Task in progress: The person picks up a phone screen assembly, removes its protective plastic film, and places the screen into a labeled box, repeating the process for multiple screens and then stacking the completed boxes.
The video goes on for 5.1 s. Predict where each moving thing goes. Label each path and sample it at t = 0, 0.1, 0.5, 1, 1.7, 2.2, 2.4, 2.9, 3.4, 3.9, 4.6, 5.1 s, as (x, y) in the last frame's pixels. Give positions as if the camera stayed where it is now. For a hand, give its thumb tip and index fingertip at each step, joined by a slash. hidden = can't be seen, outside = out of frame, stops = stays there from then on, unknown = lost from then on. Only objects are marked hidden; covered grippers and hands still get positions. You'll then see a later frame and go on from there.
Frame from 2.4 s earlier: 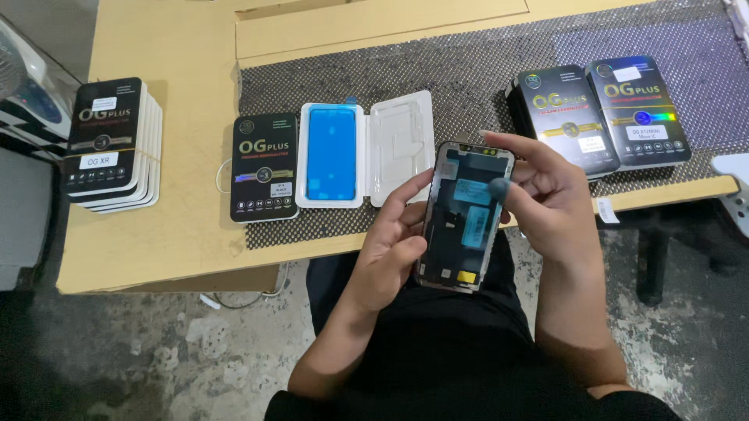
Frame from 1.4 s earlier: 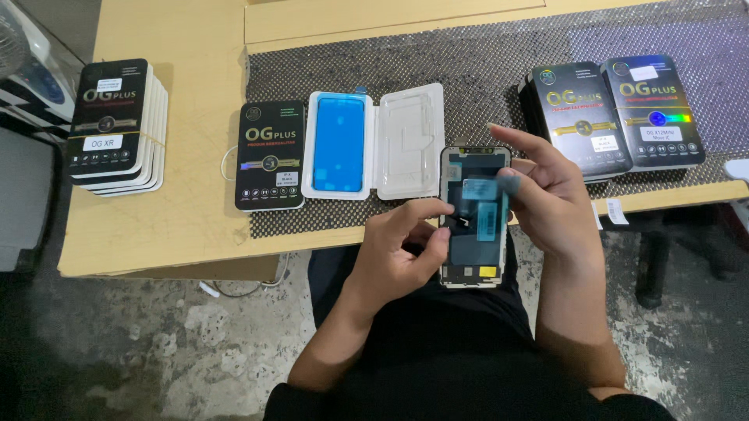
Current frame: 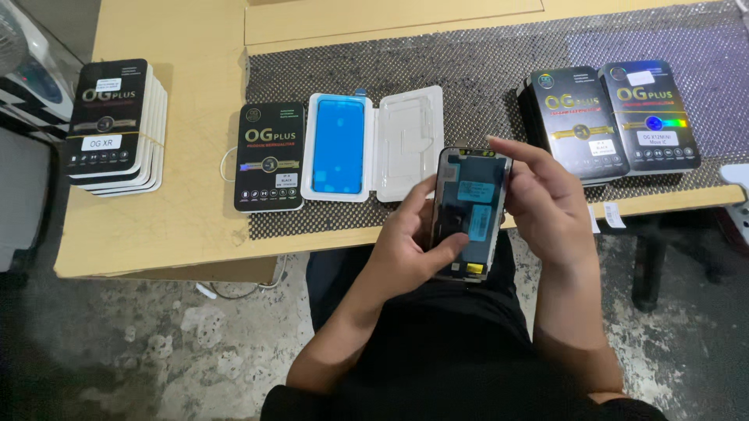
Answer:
left hand: (466, 241)/(452, 173) (474, 246)/(462, 179) (461, 237)/(456, 182) (466, 255)/(465, 176) (461, 250)/(461, 171) (451, 254)/(453, 178) (452, 259)/(451, 184) (448, 257)/(453, 186) (449, 257)/(463, 181) (449, 251)/(458, 180) (448, 257)/(454, 179) (458, 255)/(469, 187)
right hand: (515, 178)/(496, 137) (476, 208)/(488, 127) (472, 244)/(492, 135) (508, 183)/(507, 127) (474, 221)/(527, 124) (479, 181)/(494, 122) (471, 191)/(491, 116) (491, 178)/(490, 139) (487, 152)/(490, 138) (464, 149)/(478, 109) (457, 201)/(464, 119) (461, 201)/(460, 126)

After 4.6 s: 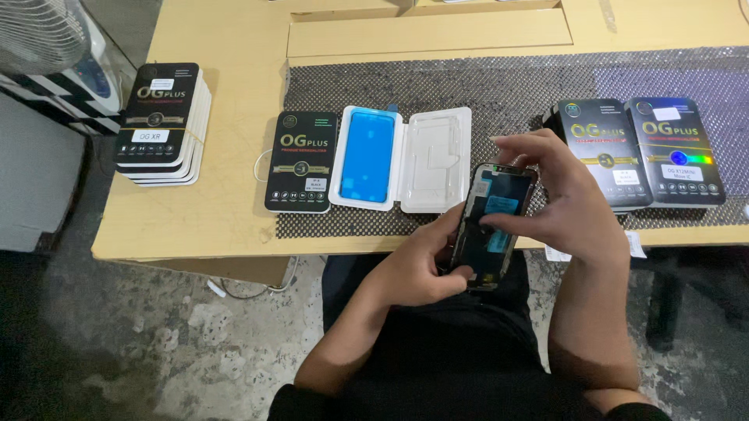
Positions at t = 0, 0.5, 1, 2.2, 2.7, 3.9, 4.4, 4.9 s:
phone screen assembly: (490, 227) (501, 227) (481, 206) (421, 145) (434, 149) (450, 134) (462, 131) (431, 136)
left hand: (472, 270)/(483, 197) (482, 269)/(496, 205) (474, 250)/(473, 187) (407, 173)/(391, 118) (420, 171)/(410, 115) (454, 184)/(433, 126) (433, 164)/(422, 145) (419, 161)/(424, 136)
right hand: (485, 217)/(498, 140) (489, 217)/(494, 146) (555, 174)/(558, 127) (426, 209)/(469, 140) (425, 207)/(462, 149) (443, 190)/(447, 177) (480, 186)/(474, 186) (434, 218)/(464, 176)

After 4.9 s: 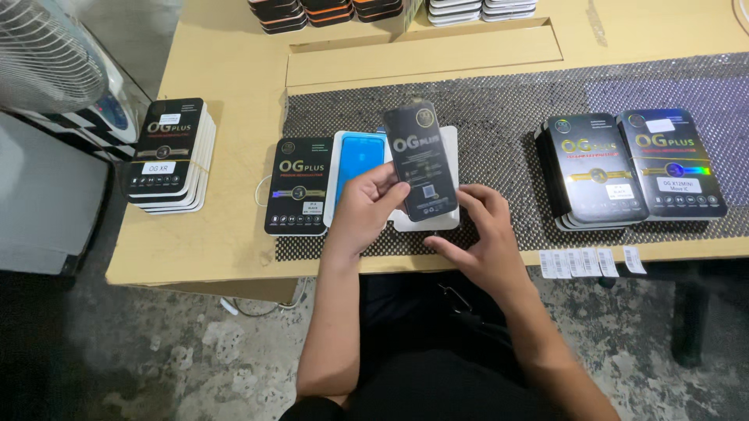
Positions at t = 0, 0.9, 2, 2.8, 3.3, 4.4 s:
phone screen assembly: (420, 160) (427, 174) stops
left hand: (410, 185)/(414, 160) (414, 185)/(409, 154) (412, 183)/(404, 156) (413, 186)/(399, 162) (426, 236)/(417, 198) (391, 244)/(398, 225)
right hand: (427, 239)/(454, 198) (436, 231)/(453, 196) (439, 232)/(455, 192) (441, 231)/(440, 202) stops

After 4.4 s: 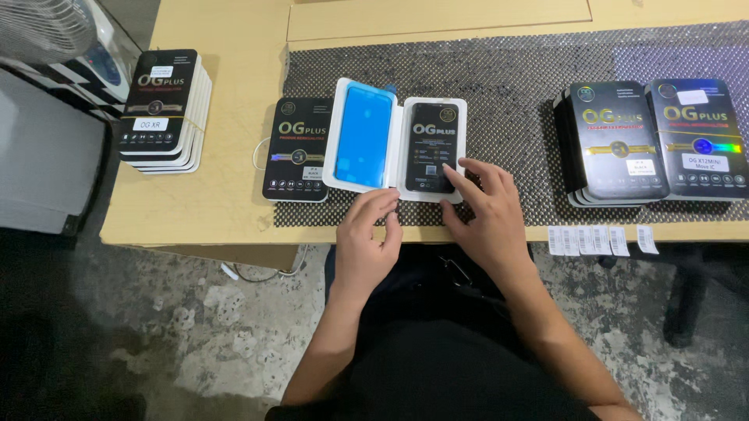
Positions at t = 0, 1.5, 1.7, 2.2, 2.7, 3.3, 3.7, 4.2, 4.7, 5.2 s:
black OG Plus screen box: (398, 143) (430, 142) (432, 147) (434, 149) (433, 165) (429, 173) (431, 175) (443, 180) (590, 148) (625, 135)
left hand: (393, 214)/(401, 194) (433, 211)/(435, 166) (433, 219)/(441, 177) (432, 218)/(442, 181) (450, 225)/(444, 178) (444, 231)/(429, 169) (443, 231)/(421, 165) (429, 201)/(429, 154) (574, 182)/(565, 113) (613, 184)/(608, 140)
right hand: (445, 203)/(444, 171) (472, 211)/(491, 141) (472, 214)/(461, 156) (467, 211)/(454, 168) (453, 193)/(471, 146) (441, 181)/(463, 144) (446, 184)/(468, 146) (453, 185)/(465, 145) (559, 213)/(621, 157) (594, 191)/(649, 151)

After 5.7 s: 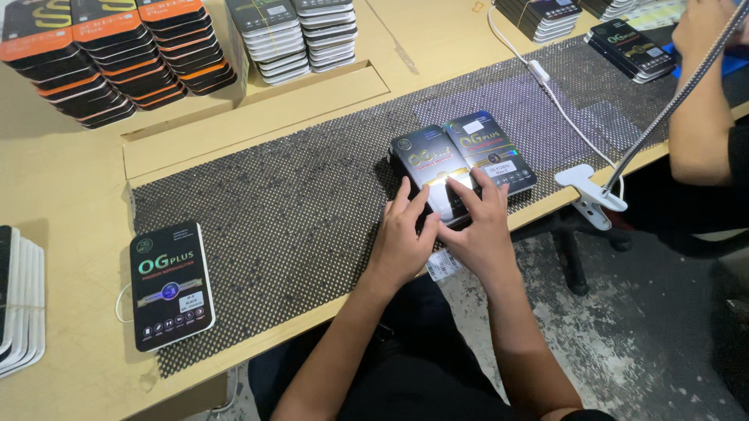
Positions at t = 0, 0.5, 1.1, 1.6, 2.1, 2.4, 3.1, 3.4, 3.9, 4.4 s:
black OG Plus screen box: (171, 284) (171, 284) (171, 284) (171, 280) (176, 276) (244, 245) (308, 234) stops
left hand: (438, 216)/(428, 185) (432, 220)/(424, 189) (368, 285)/(371, 257) (205, 315)/(155, 293) (215, 311)/(158, 294) (275, 290)/(224, 263) (346, 278)/(299, 247) (344, 281)/(309, 245) (337, 274)/(311, 242) (319, 264)/(307, 238)
right hand: (432, 222)/(448, 181) (427, 221)/(445, 179) (386, 262)/(387, 236) (304, 284)/(287, 244) (302, 292)/(294, 275) (310, 283)/(297, 243) (342, 261)/(319, 216) (333, 260)/(314, 212) (323, 259)/(317, 209) (320, 258)/(317, 205)

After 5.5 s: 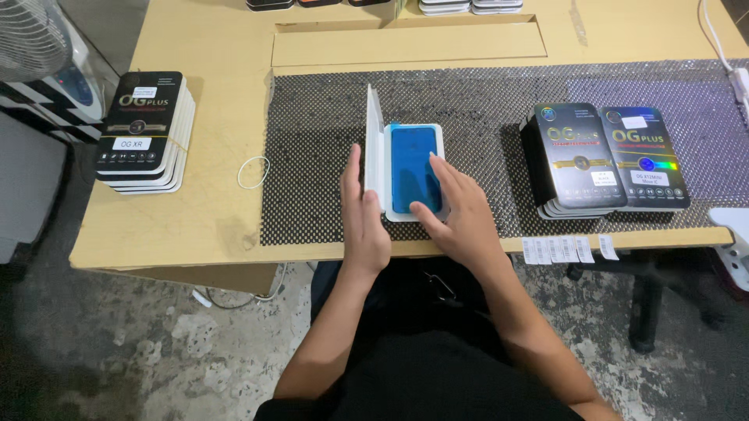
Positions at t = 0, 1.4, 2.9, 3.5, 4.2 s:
black OG Plus screen box: (398, 168) (399, 176) stops
blue plastic film: (414, 168) (428, 159) (375, 179) (362, 181) (363, 179)
left hand: (364, 190)/(357, 146) (359, 197)/(351, 183) (364, 198)/(349, 182) (349, 204)/(352, 186) (359, 198)/(353, 186)
right hand: (412, 209)/(431, 156) (441, 197)/(459, 152) (390, 248)/(373, 219) (387, 251)/(372, 219) (388, 246)/(382, 217)

